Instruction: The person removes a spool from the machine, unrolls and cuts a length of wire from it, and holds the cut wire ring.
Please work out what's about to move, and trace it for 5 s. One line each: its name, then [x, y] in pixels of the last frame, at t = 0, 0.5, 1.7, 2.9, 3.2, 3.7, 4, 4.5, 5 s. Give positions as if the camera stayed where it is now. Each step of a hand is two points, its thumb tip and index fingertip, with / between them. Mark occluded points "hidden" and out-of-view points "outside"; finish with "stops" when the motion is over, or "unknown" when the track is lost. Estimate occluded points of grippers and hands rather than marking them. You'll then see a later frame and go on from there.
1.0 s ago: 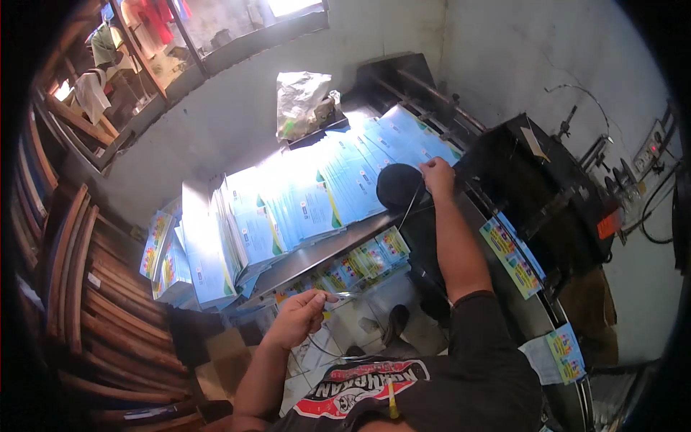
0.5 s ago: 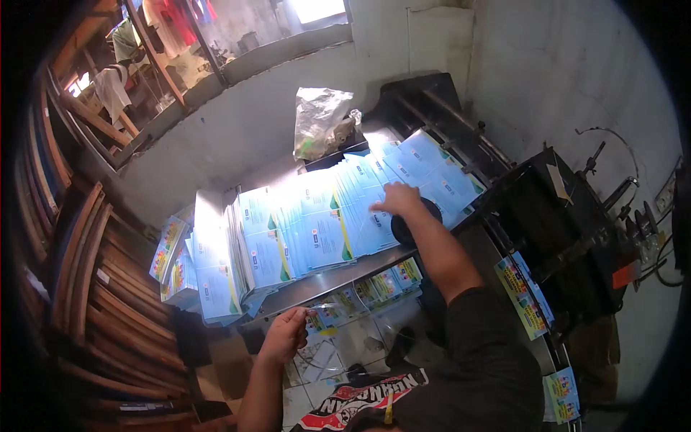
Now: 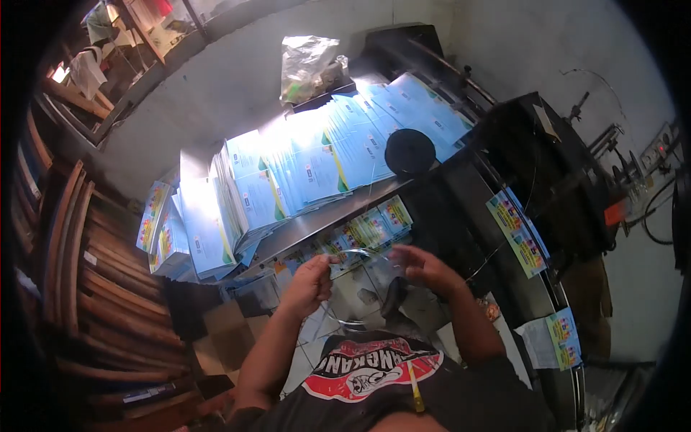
coiled silver wire ring: [358, 286] [400, 297] [392, 332] [367, 218] [339, 192] [325, 205] [327, 233] [325, 258] [357, 236]
left hand: [324, 257]/[336, 263] [369, 276]/[375, 285] [358, 371]/[368, 367] [354, 206]/[366, 211] [304, 169]/[317, 179] [312, 225]/[310, 224] [318, 255]/[318, 242] [336, 274]/[336, 261] [355, 240]/[360, 237]
right hand: [405, 270]/[397, 247] [431, 275]/[419, 270] [426, 285]/[414, 257] [421, 118]/[425, 111] [410, 126]/[407, 121] [382, 135]/[391, 139] [393, 147]/[387, 127] [407, 173]/[396, 172] [404, 220]/[388, 217]

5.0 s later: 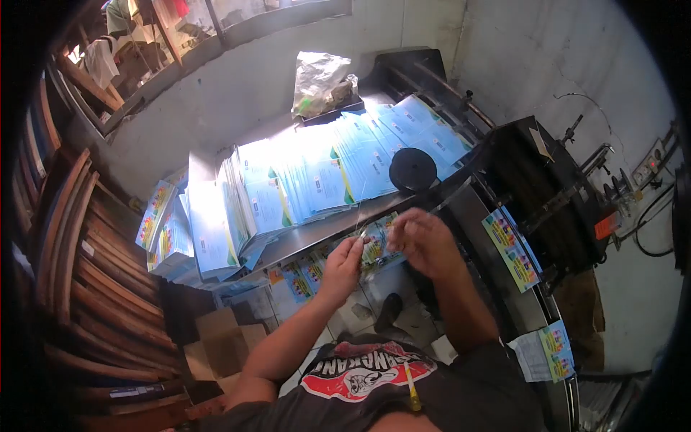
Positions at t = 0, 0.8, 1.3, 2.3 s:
coiled silver wire ring: [367, 240] [414, 233] [424, 268] [448, 302]
left hand: [363, 246]/[367, 244] [369, 228]/[386, 223] [390, 252]/[401, 253] [397, 266]/[402, 281]
right hand: [413, 225]/[398, 221] [455, 230]/[472, 221] [451, 252]/[443, 253] [478, 294]/[471, 294]

